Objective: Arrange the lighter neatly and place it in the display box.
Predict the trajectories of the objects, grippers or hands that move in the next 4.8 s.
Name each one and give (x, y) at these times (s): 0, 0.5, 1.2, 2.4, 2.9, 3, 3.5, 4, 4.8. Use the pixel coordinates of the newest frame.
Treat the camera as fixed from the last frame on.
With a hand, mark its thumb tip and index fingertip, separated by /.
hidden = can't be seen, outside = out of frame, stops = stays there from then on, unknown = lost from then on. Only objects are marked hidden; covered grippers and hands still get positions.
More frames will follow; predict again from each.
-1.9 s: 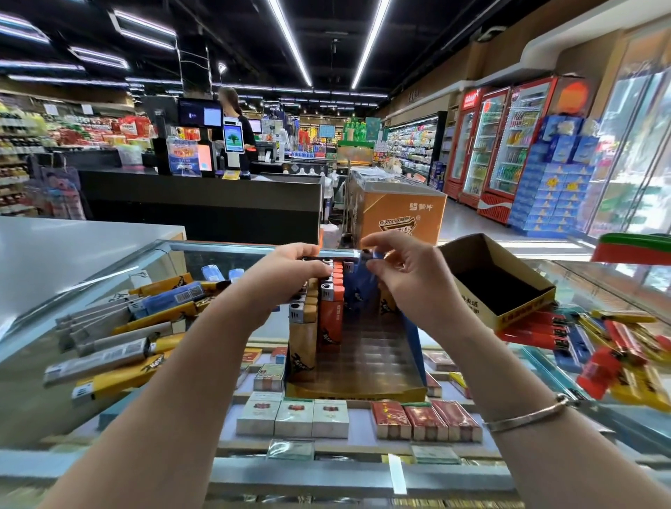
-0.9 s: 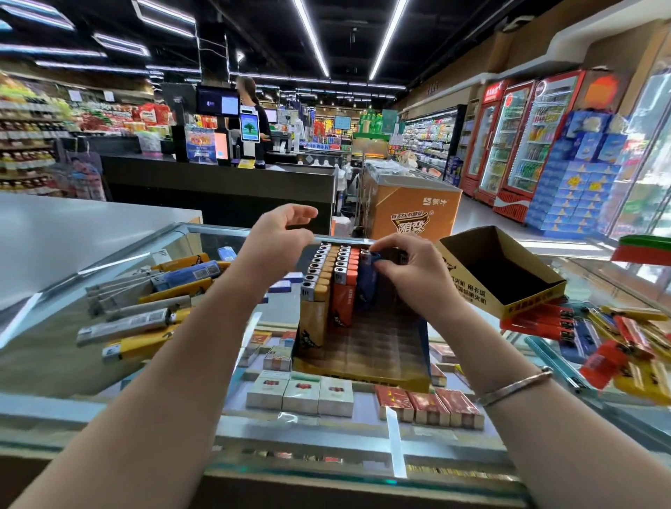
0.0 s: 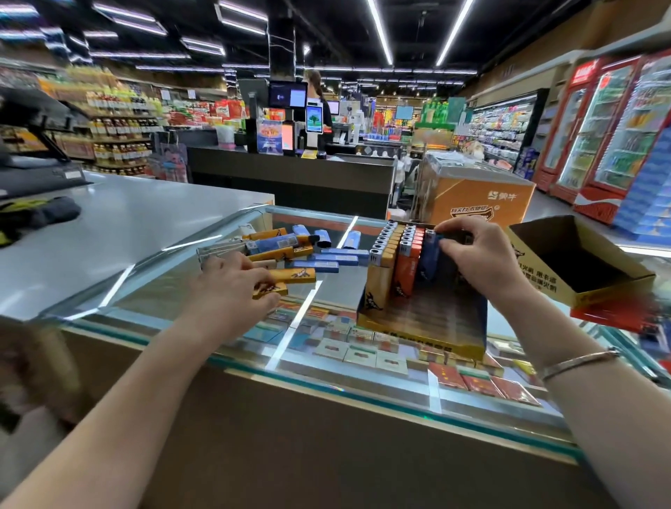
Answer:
yellow lighter: (270, 290) (276, 300) (280, 278) (418, 168) (457, 181) (465, 187) (475, 249) (471, 266) (475, 254)
grey lighter: (257, 285) (271, 289) (283, 271) (404, 182) (400, 201) (398, 201) (413, 191) (427, 175) (476, 179)
yellow lighter: (290, 276) (290, 276) (298, 268) (399, 181) (393, 197) (391, 195) (391, 192) (392, 196) (406, 196)
left hand: (284, 292)/(279, 271) (290, 309)/(284, 274) (292, 270)/(293, 266) (432, 163)/(418, 175) (420, 186)/(429, 196) (412, 177)/(423, 190) (409, 170)/(404, 185) (409, 180)/(409, 176) (412, 164)/(435, 179)
right hand: (440, 240)/(432, 231) (440, 238)/(432, 231) (440, 237)/(432, 230) (432, 209)/(436, 194) (473, 196)/(477, 174) (487, 195)/(489, 170) (473, 227)/(465, 212) (466, 246)/(460, 241) (497, 183)/(490, 168)

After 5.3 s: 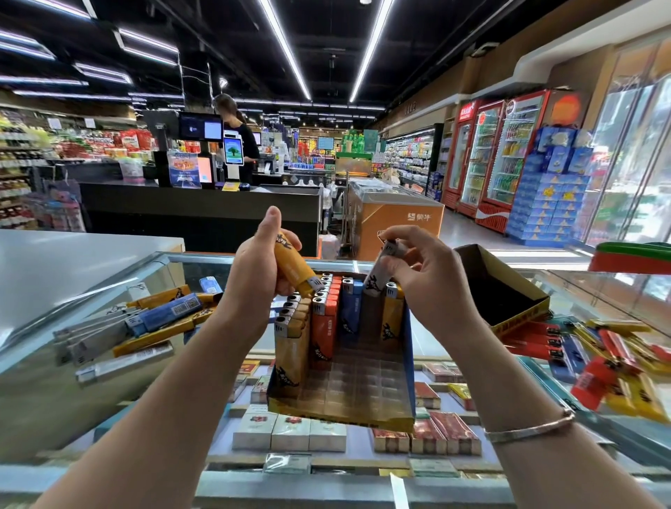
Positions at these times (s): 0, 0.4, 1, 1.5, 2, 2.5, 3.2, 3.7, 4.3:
grey lighter: (383, 269) (381, 270) (372, 304) (371, 311) (365, 312) stops
yellow lighter: (295, 265) (300, 264) (304, 264) (304, 264) (332, 248) (377, 263) (391, 315) (390, 315) (382, 326)
left hand: (269, 209)/(299, 244) (277, 209)/(299, 244) (284, 213)/(303, 243) (285, 214)/(304, 243) (323, 237)/(317, 241) (338, 251)/(338, 238) (326, 283)/(333, 260) (324, 283)/(333, 262) (289, 262)/(300, 246)
right hand: (382, 257)/(377, 235) (385, 253)/(375, 230) (367, 280)/(361, 266) (365, 279)/(359, 272) (387, 234)/(374, 242) (395, 242)/(393, 225) (377, 292)/(370, 285) (376, 298)/(373, 288) (352, 300)/(363, 277)

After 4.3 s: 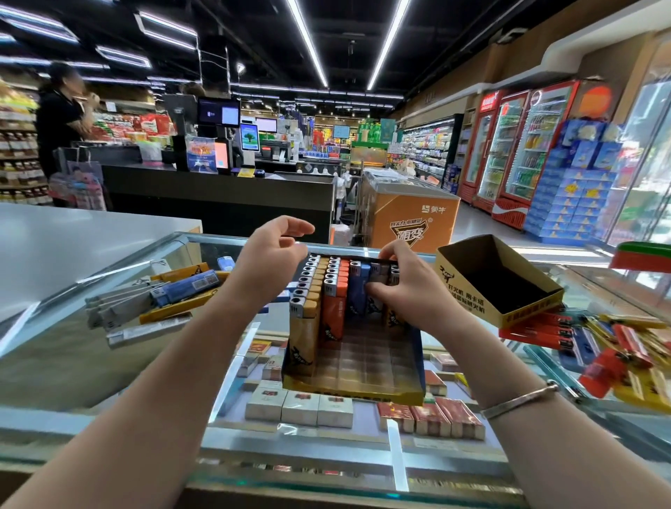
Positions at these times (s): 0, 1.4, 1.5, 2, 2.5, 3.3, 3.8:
blue lighter: hidden (269, 304) (269, 304) (258, 294) (263, 298) (242, 252) (366, 228)
blue lighter: hidden (278, 295) (278, 295) (265, 310) (231, 350) (215, 229) (326, 193)
yellow lighter: (176, 309) (195, 302) (201, 296) (225, 296) (248, 295) (204, 268) (308, 204)
left hand: (305, 242)/(317, 227) (276, 305)/(268, 291) (277, 305)/(270, 290) (285, 315)/(252, 308) (267, 317)/(258, 302) (245, 229)/(250, 229) (349, 209)/(346, 195)
right hand: (365, 282)/(376, 261) (361, 281)/(372, 259) (361, 281)/(372, 259) (361, 281)/(372, 260) (361, 280)/(373, 260) (361, 261)/(371, 262) (363, 243)/(374, 221)

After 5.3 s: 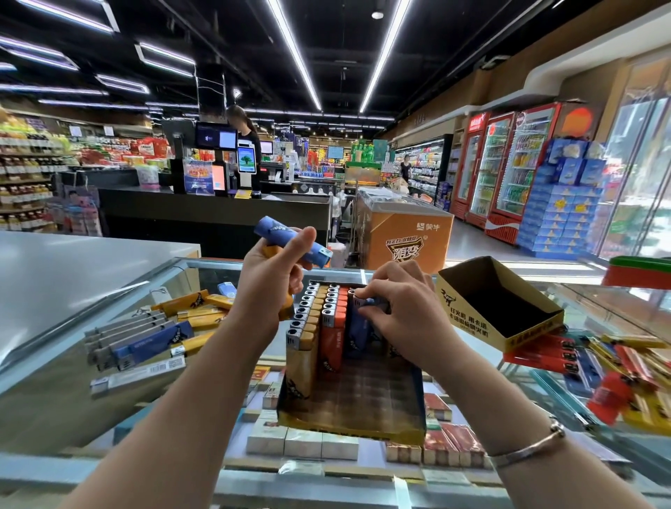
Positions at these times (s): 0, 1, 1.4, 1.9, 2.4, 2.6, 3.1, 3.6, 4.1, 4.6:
blue lighter: (292, 241) (339, 257) (402, 269) (362, 317) (356, 336) (355, 336) (350, 332) stops
yellow lighter: (279, 278) (313, 265) (307, 256) (279, 282) (300, 259) (314, 248) (365, 268) (398, 305) (398, 332) (401, 335)
left hand: (311, 232)/(306, 243) (359, 271)/(356, 248) (321, 244)/(332, 241) (280, 229)/(292, 245) (281, 236)/(284, 235) (303, 244)/(300, 231) (355, 276)/(357, 251) (362, 306)/(378, 295) (356, 296)/(375, 300) (355, 294)/(376, 298)
right hand: (355, 304)/(353, 289) (359, 281)/(363, 264) (428, 249)/(420, 236) (363, 291)/(352, 278) (351, 308)/(345, 301) (353, 305)/(346, 301) (372, 267)/(373, 255) (390, 284)/(386, 274) (386, 307)/(383, 300) (386, 313)/(387, 306)

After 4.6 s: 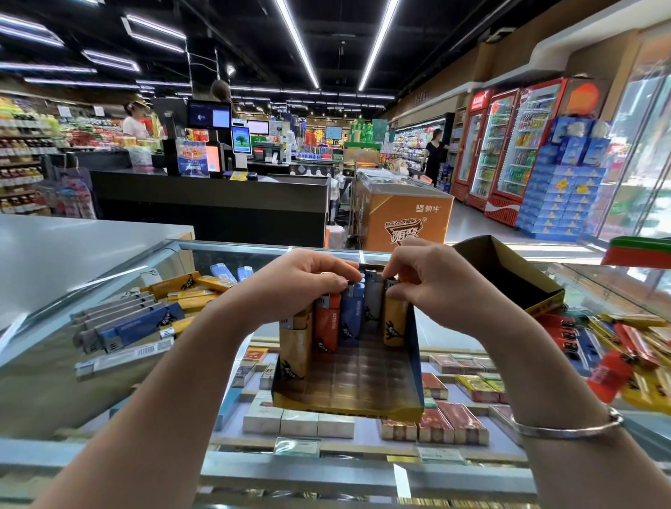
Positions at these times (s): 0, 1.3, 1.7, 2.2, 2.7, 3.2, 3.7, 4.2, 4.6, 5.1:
yellow lighter: (395, 315) (382, 322) stops
blue lighter: (142, 326) (142, 326) (142, 326) (115, 338) (151, 327) (181, 318) (181, 342) (219, 295) (327, 221) (363, 217)
grey lighter: (125, 357) hidden (154, 360) (196, 322) (186, 310) (166, 312) (174, 309) (210, 265) (260, 257) (327, 246)
yellow lighter: (181, 326) (181, 326) (181, 326) (181, 326) (182, 321) (183, 321) (185, 321) (186, 321) (305, 239) (317, 247)
grey lighter: hidden hidden hidden (104, 332) (104, 332) (115, 308) (113, 307) (207, 264) (293, 194) (293, 214)
left hand: (348, 274)/(369, 277) (171, 341)/(168, 286) (178, 365)/(186, 347) (207, 315)/(204, 318) (187, 303)/(192, 295) (178, 316)/(157, 292) (202, 347)/(185, 322) (245, 285)/(239, 255) (349, 208)/(338, 205) (332, 208)/(334, 202)
right hand: (381, 293)/(382, 285) (348, 286)/(356, 265) (348, 288)/(355, 269) (348, 286)/(354, 266) (346, 286)/(353, 265) (345, 286)/(352, 267) (344, 286)/(351, 266) (345, 287)/(352, 268) (339, 256)/(343, 237) (384, 231)/(386, 216)

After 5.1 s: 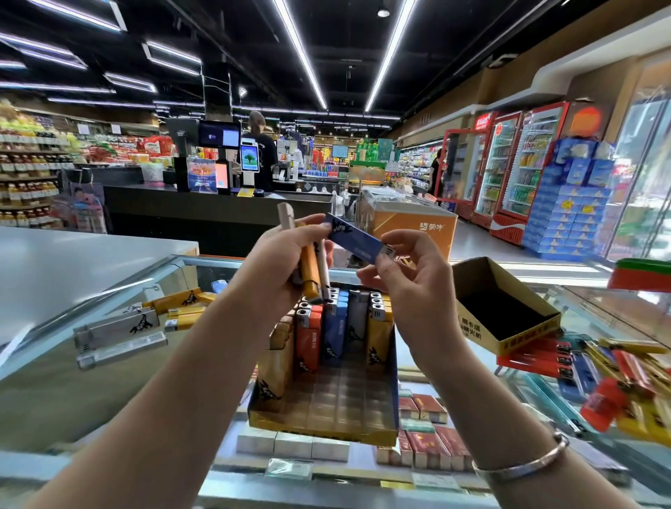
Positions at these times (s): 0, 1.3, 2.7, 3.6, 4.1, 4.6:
blue lighter: (356, 240) (331, 340) stops
grey lighter: (321, 268) (299, 252) (375, 275) (359, 313) (359, 324) (354, 322)
yellow lighter: (308, 270) (253, 286) (284, 262) (307, 264) (313, 250) (336, 266)
grey lighter: (289, 236) (243, 257) (258, 254) (266, 246) (272, 243) (290, 246)
left hand: (328, 230)/(331, 224) (279, 228)/(282, 240) (281, 242)/(274, 228) (305, 241)/(292, 245) (320, 248)/(300, 249) (336, 254)/(318, 258)
right hand: (377, 253)/(379, 239) (335, 311)/(324, 306) (384, 258)/(379, 237) (360, 291)/(350, 276) (349, 291)/(349, 282) (356, 288)/(357, 252)

